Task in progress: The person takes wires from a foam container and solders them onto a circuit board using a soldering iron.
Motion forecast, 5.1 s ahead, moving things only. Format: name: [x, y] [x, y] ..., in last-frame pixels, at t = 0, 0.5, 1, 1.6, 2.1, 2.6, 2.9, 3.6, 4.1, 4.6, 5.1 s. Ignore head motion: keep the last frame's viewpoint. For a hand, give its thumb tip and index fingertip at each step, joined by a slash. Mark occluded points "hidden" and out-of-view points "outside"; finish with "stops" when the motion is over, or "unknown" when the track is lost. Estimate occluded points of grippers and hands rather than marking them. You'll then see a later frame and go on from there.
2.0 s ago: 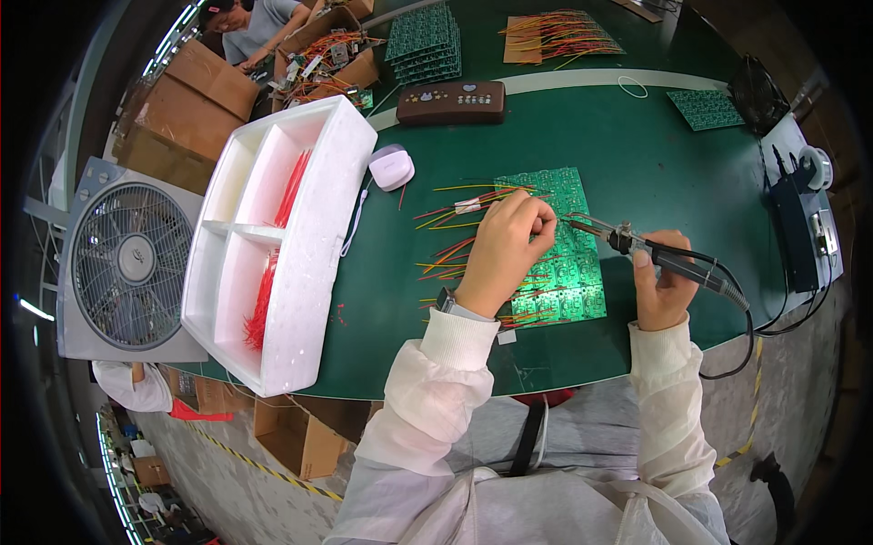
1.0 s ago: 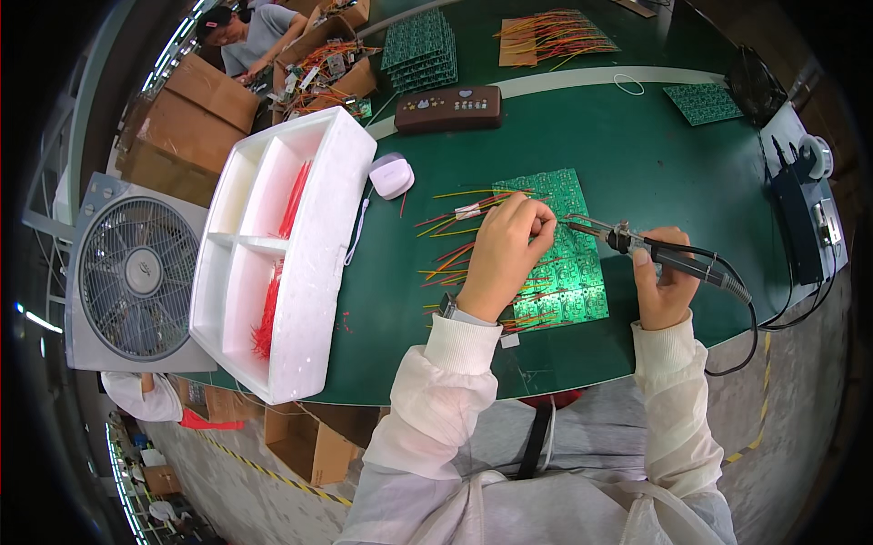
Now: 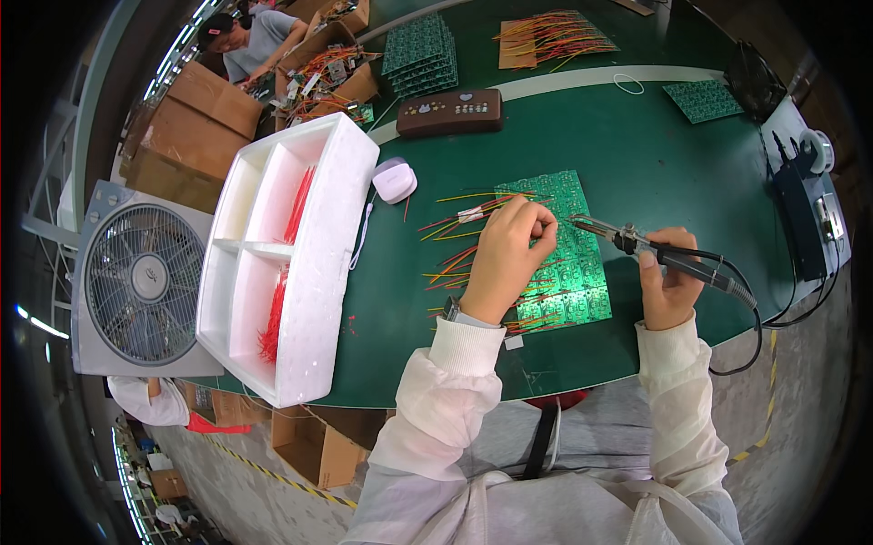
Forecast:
soldering iron: [662, 253] [666, 244] [668, 237] [679, 240] [688, 234] [683, 233] [682, 236] [671, 242] [670, 248] stops
thin black wire: [537, 230] [510, 228] [510, 228] [510, 228] [510, 228] [510, 228] [510, 228] hidden hidden hidden hidden
thin black wire: hidden hidden hidden [216, 290] [545, 253] [425, 283] [391, 302] [548, 260] [560, 253] [546, 260] [546, 260]
left hand: [548, 229]/[545, 224] [455, 247]/[451, 242] [233, 304]/[230, 295] [214, 294]/[214, 291] [529, 263]/[527, 258] [421, 292]/[422, 285] [379, 307]/[375, 296] [537, 265]/[534, 258] [550, 260]/[550, 252] stops
right hand: [643, 254]/[653, 239] [650, 244]/[659, 230] [657, 237]/[666, 225] [665, 239]/[672, 227] [683, 238]/[684, 223] [684, 238]/[682, 225] [683, 238]/[682, 226] [669, 248]/[671, 231] [668, 257]/[669, 235] stops

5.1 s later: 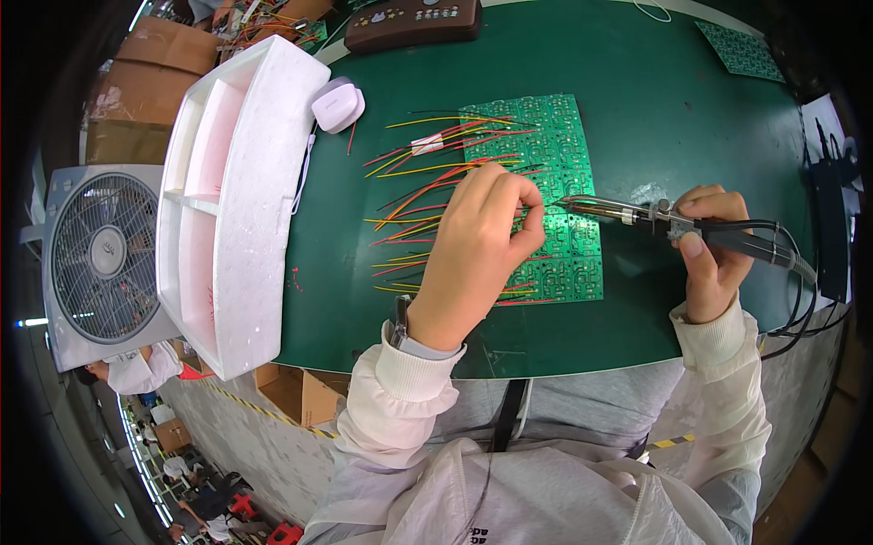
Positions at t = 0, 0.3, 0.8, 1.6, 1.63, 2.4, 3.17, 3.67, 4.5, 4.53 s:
soldering iron: [689, 228] [690, 228] [688, 226] [687, 227] [687, 227] [688, 240] [682, 233] [684, 239] [734, 189] [739, 186]
thin black wire: [527, 208] [527, 209] [528, 208] [529, 208] [529, 208] [548, 203] [531, 208] [533, 208] [476, 224] [476, 224]
left hand: [525, 212]/[526, 203] [525, 211]/[527, 203] [523, 210]/[530, 202] [530, 210]/[534, 203] [530, 210]/[534, 203] [527, 210]/[536, 204] [529, 211]/[534, 202] [526, 211]/[535, 202] [386, 193]/[375, 171] [317, 192]/[301, 168]
right hand: [683, 239]/[689, 208] [684, 240]/[688, 206] [683, 237]/[686, 208] [678, 235]/[682, 215] [678, 235]/[682, 215] [680, 247]/[687, 222] [675, 242]/[681, 217] [676, 247]/[682, 219] [737, 194]/[733, 175] [741, 194]/[738, 174]

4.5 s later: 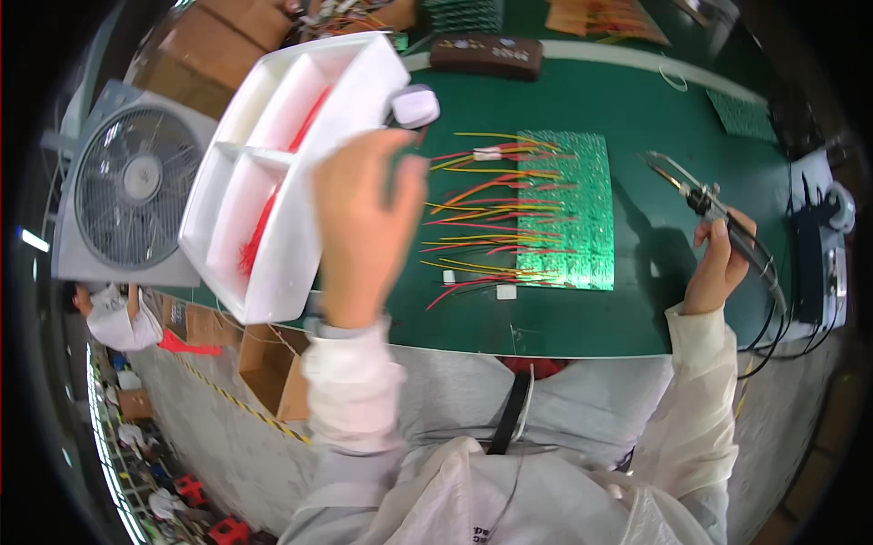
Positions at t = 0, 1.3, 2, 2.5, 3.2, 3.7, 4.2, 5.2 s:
soldering iron: [719, 215] [698, 241] [699, 283] [683, 290] stops
thin black wire: hidden [220, 164] [579, 254] [576, 252] [579, 253] stops
left hand: [409, 164]/[404, 140] [217, 168]/[222, 163] [557, 259]/[559, 248] [557, 258]/[562, 250] stops
right hand: [720, 220]/[719, 208] [705, 250]/[698, 236] [703, 283]/[706, 273] [692, 292]/[696, 282] [690, 287]/[693, 277] [692, 290]/[695, 279] [693, 288]/[695, 277] [689, 285]/[693, 271]

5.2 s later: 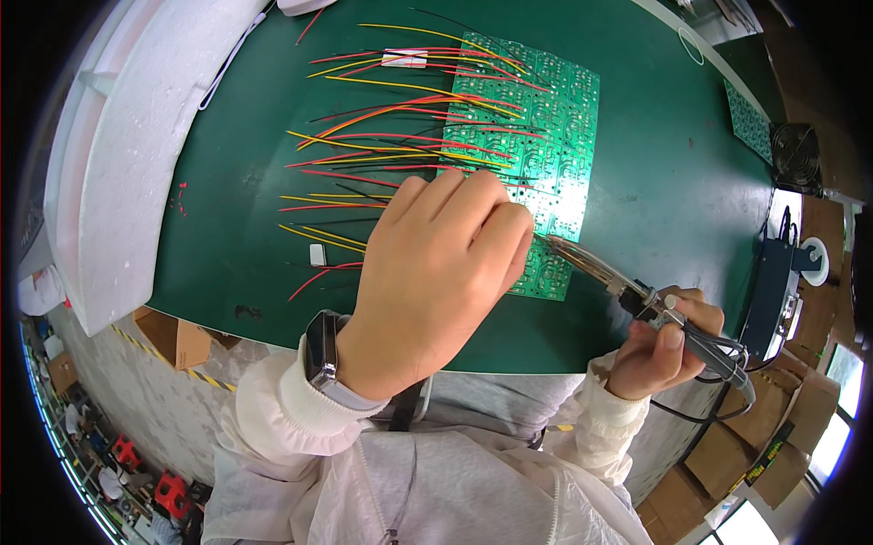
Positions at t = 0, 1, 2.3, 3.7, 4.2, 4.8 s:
soldering iron: [660, 313] [655, 315] [695, 278] [671, 257] [667, 263] [667, 310]
green circuit board panel with wires: [517, 163] [517, 163] [525, 134] [510, 126] stops
thin black wire: hidden hidden hidden hidden [519, 262] [530, 245]
left hand: [487, 233]/[502, 233] [491, 239]/[508, 235] [526, 259]/[538, 176] unknown
right hand: [678, 326]/[677, 295] [668, 330]/[675, 310] [706, 292]/[705, 273] [662, 256]/[672, 237] [663, 273]/[673, 251] [672, 318]/[679, 293]

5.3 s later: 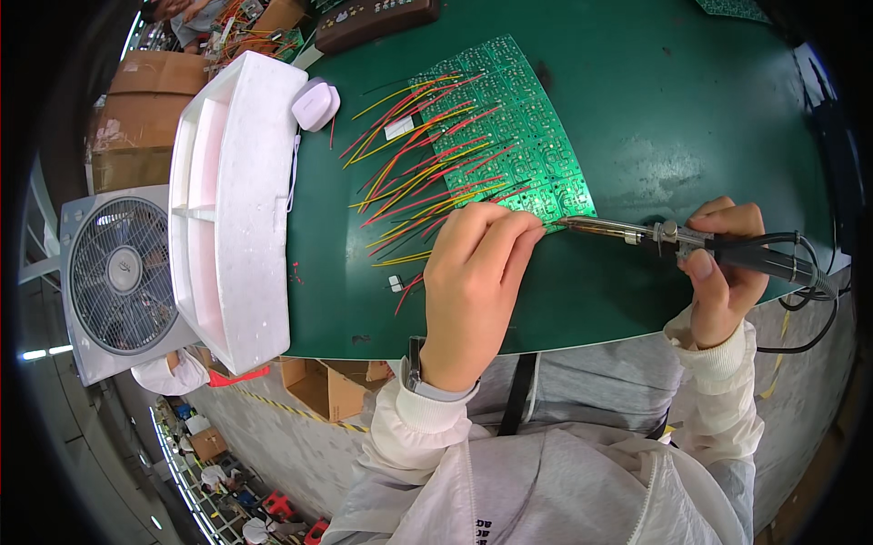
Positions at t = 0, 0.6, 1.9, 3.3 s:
thin black wire: [547, 226] [545, 225] [543, 226] [528, 230]

